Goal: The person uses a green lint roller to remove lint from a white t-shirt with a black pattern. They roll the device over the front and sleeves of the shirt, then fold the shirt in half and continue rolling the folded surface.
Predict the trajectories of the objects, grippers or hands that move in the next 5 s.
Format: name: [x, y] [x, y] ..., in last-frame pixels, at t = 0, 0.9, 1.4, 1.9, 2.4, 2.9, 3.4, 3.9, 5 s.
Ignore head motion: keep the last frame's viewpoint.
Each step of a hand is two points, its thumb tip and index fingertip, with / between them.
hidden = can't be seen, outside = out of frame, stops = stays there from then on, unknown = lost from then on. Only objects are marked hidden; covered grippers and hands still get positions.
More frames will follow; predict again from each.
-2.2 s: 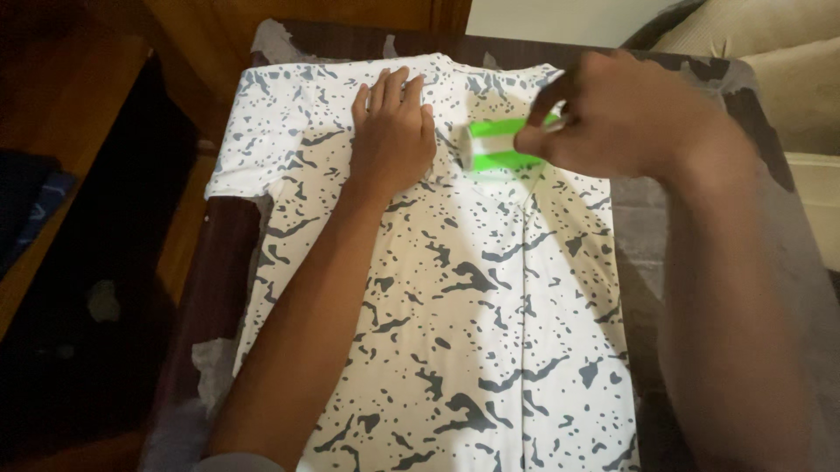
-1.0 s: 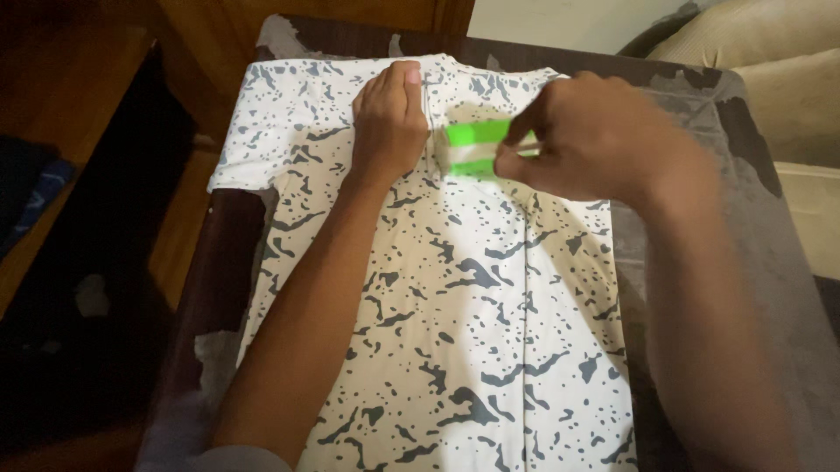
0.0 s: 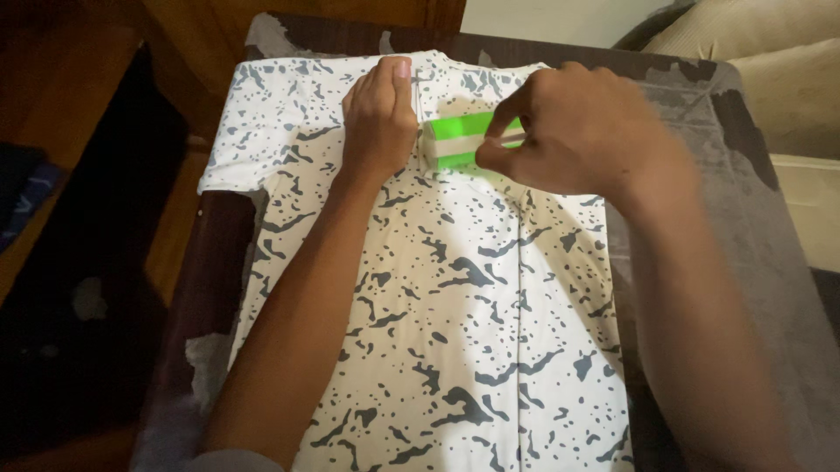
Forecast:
green lint roller: [470, 140] [484, 181] [436, 238] [413, 244] stops
left hand: [398, 71]/[409, 68] [398, 70]/[405, 72] [393, 74]/[406, 68] [415, 103]/[417, 81] [410, 99]/[421, 74] [427, 80]/[421, 54] [437, 82]/[444, 64] [462, 88]/[475, 71] [502, 142]/[513, 143]
right hand: [492, 156]/[509, 131] [492, 189]/[480, 171] [496, 290]/[460, 242] [492, 295]/[445, 274] [440, 145]/[455, 121] [436, 144]/[448, 95] [476, 115]/[485, 109] [535, 83]/[521, 68] [573, 140]/[569, 119]

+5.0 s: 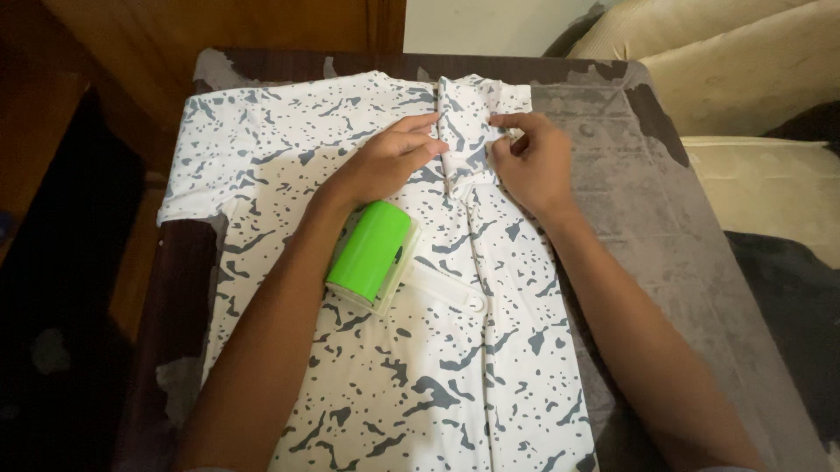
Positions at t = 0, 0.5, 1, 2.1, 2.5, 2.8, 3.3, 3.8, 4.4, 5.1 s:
green lint roller: [374, 256] [374, 256] [374, 256] [475, 156] [465, 100] [459, 92] [464, 110] [463, 159] [471, 150] [473, 154]
left hand: [434, 149]/[446, 149] [434, 150]/[440, 138] [431, 148]/[437, 139] [454, 202]/[422, 111] [459, 204]/[421, 107] [456, 211]/[458, 183] [440, 149]/[416, 173] [401, 146]/[395, 134] [406, 147]/[403, 117] [407, 149]/[403, 118]
right hand: [499, 141]/[493, 122] [471, 160]/[462, 127] [417, 313]/[427, 254] [494, 174]/[489, 158] [473, 135]/[475, 128] [477, 135]/[471, 119] [470, 137]/[481, 125] [486, 148]/[493, 148] [474, 137]/[493, 131] [484, 138]/[501, 132]

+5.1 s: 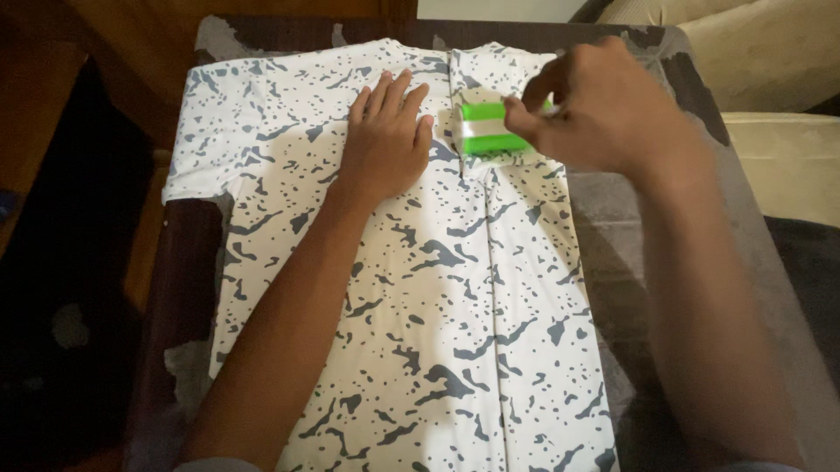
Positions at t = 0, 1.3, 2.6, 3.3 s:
green lint roller: [495, 128] [476, 110] [491, 123] [491, 134]
right hand: [510, 110]/[528, 103] [488, 130]/[506, 133] [508, 132]/[519, 118] [513, 145]/[517, 129]

